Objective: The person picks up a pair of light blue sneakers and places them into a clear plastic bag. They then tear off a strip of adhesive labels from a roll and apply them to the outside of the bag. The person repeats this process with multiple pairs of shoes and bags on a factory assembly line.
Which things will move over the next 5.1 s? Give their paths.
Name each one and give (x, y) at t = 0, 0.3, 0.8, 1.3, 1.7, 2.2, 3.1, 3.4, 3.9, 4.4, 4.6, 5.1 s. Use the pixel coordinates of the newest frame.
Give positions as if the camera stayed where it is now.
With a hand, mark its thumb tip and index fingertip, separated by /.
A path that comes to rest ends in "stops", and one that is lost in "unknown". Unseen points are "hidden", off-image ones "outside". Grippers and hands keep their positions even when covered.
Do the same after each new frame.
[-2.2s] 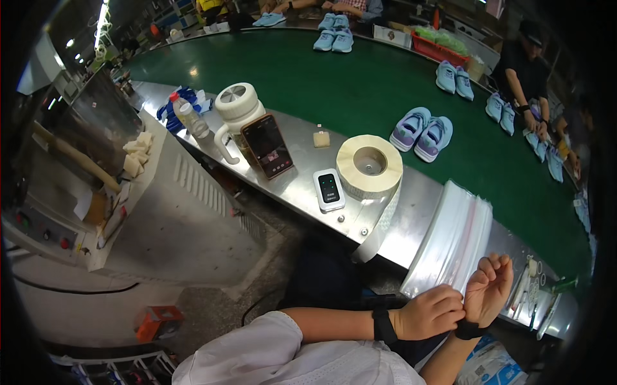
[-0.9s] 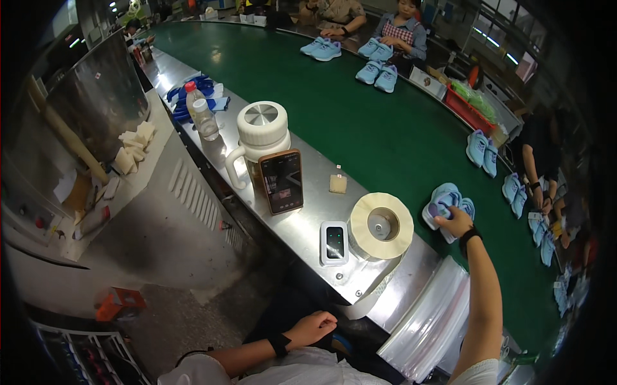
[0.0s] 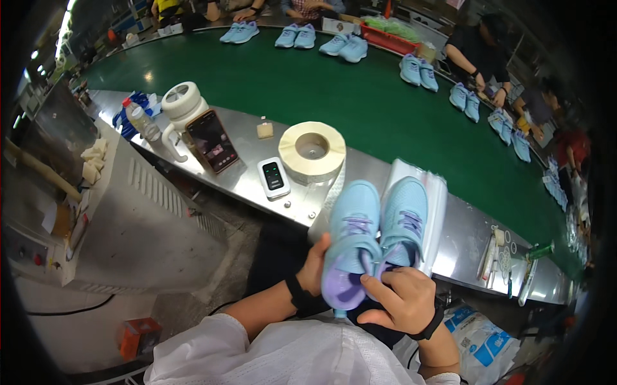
light blue sneaker: (351, 245) (344, 247) (360, 253) (364, 247) (368, 249) (353, 245) (359, 247) (361, 245) (352, 241) (375, 243) (388, 243) (357, 238)
light blue sneaker: (403, 229) (404, 243) (420, 249) (451, 246) (462, 255) (452, 237) (440, 231) (428, 227) (422, 220) (482, 236) (490, 236) (408, 225)
left hand: (321, 232)/(364, 235) (316, 234)/(360, 231) (337, 231)/(368, 240) (335, 233)/(355, 217) (329, 236)/(359, 222) (319, 229)/(347, 216) (321, 230)/(349, 217) (324, 226)/(353, 216) (308, 225)/(339, 215) (332, 231)/(357, 226) (336, 224)/(365, 228) (355, 218)/(385, 218)
right hand: (357, 320)/(371, 285) (430, 261)/(432, 232) (437, 266)/(425, 242) (431, 244)/(412, 226) (433, 254)/(417, 227) (404, 301)/(414, 232) (396, 293)/(404, 239) (389, 290)/(395, 247) (383, 287)/(385, 238) (385, 285)/(424, 240) (396, 280)/(433, 242) (400, 286)/(419, 259)

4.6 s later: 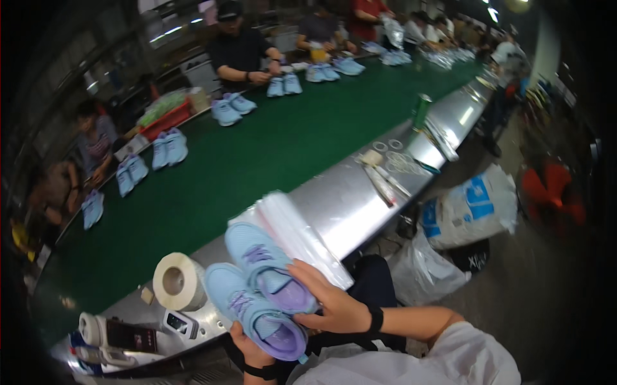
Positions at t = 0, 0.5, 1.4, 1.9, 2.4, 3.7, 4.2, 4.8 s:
light blue sneaker: (251, 313) (250, 298) (390, 169) (414, 157) (418, 155) (422, 159) stops
light blue sneaker: (270, 268) (229, 300) (422, 159) (436, 148) (431, 151) (428, 156) stops
stack of clear plastic bags: (299, 241) (299, 241) (299, 241) (299, 241) (299, 241) (278, 255) (276, 256) (284, 256)
left hand: (229, 320)/(253, 299) (231, 308)/(247, 286) (258, 316)/(270, 293) (250, 327)/(263, 316) (268, 325)/(274, 322) (304, 290)/(313, 283) (302, 295)/(309, 289) (300, 300)/(307, 301)
right hand: (298, 319)/(290, 269) (305, 320)/(289, 296) (407, 195)/(413, 184) (424, 172)/(430, 163) (423, 184)/(422, 175) (320, 278)/(317, 243) (332, 264)/(318, 239) (344, 246)/(336, 224)

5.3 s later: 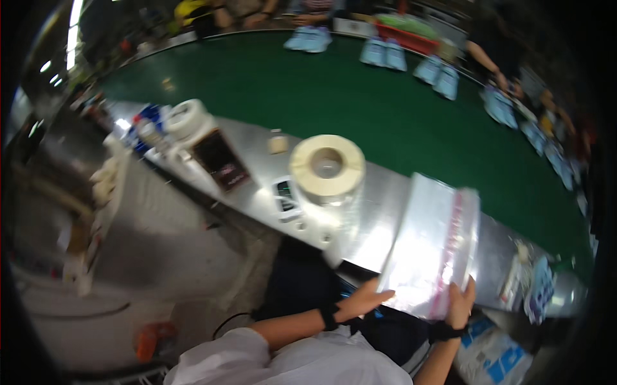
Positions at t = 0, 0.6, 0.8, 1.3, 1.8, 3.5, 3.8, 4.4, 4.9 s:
stack of clear plastic bags: (432, 246) (428, 246) (431, 247) (436, 246) (437, 243) (429, 257) (426, 264) (426, 265) (436, 262)
left hand: (392, 293)/(392, 284) (389, 310)/(412, 281) (393, 302)/(413, 278) (417, 313)/(433, 286) (433, 299)/(437, 284) (348, 295)/(360, 284) (340, 278)/(358, 284) (358, 280)/(364, 272) (355, 273)/(369, 270)
right hand: (453, 286)/(458, 273) (445, 283)/(449, 274) (448, 282)/(451, 275) (462, 283)/(460, 278) (462, 280)/(461, 278) (477, 287)/(481, 277) (487, 289)/(493, 279) (469, 308)/(486, 302) (383, 333)/(393, 316)

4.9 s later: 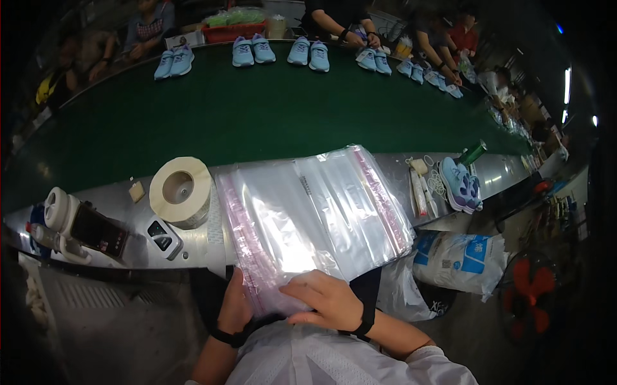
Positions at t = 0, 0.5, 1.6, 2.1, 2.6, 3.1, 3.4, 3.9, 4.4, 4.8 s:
stack of clear plastic bags: (310, 223) (313, 230) (307, 226) (305, 223) (304, 226) (301, 223) stops
left hand: (245, 270)/(259, 260) (259, 281)/(256, 262) (258, 279)/(253, 262) (246, 274)/(249, 262) (257, 282)/(251, 263) (232, 270)/(243, 263) (239, 276)/(241, 262) (250, 280)/(246, 263) stops
right hand: (296, 310)/(292, 291) (389, 236)/(398, 230) (369, 240)/(379, 228) (326, 261)/(331, 258) (381, 235)/(391, 227) (323, 261)/(321, 253) (324, 261)/(332, 243) (345, 241)/(347, 240) (358, 240)/(369, 227) (381, 235)/(385, 231)

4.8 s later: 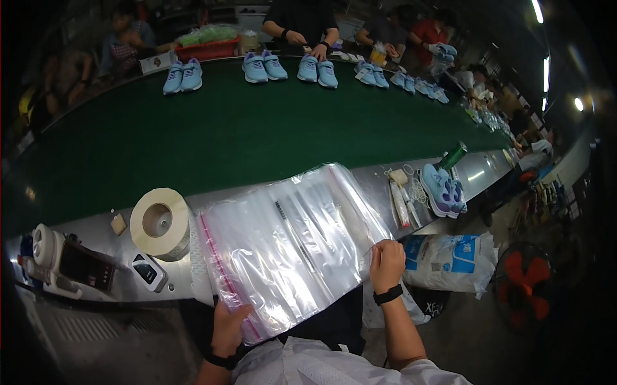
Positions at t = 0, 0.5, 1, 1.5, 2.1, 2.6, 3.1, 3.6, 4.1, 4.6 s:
stack of clear plastic bags: (293, 250) (293, 249) (291, 246) (292, 242) (300, 222) (300, 220) (290, 229) stops
left hand: (249, 307)/(240, 289) (230, 299)/(239, 289) (257, 306)/(246, 288) (273, 303)/(254, 275) (245, 257)/(225, 229) (247, 272)/(244, 237) (210, 306)/(194, 301) (241, 319)/(245, 322) (187, 257)/(191, 250) (168, 276)/(162, 263)
right hand: (375, 250)/(379, 246) (290, 332)/(279, 313) (281, 324)/(274, 295) (356, 281)/(357, 265) (370, 256)/(358, 243) (371, 262)/(356, 244) (339, 287)/(338, 270) (252, 311)/(251, 313) (276, 319)/(283, 319) (288, 338)/(296, 333)

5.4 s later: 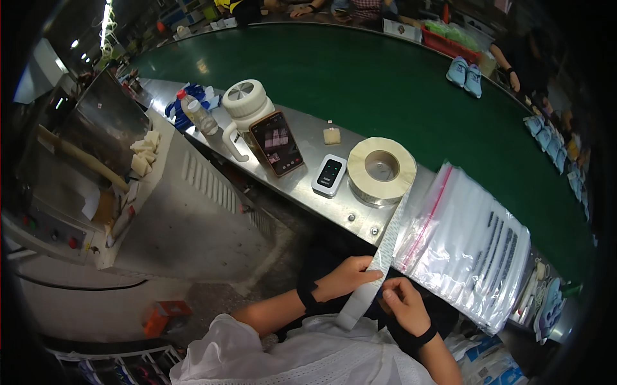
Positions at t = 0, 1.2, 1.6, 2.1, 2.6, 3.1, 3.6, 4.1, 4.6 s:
left hand: (381, 275)/(384, 274) (377, 294)/(382, 279) (376, 293)/(383, 278) (376, 291)/(379, 282) (293, 350)/(307, 344) (328, 341)/(334, 337) (340, 285)/(341, 275) (379, 296)/(384, 276) (375, 283)/(379, 265)

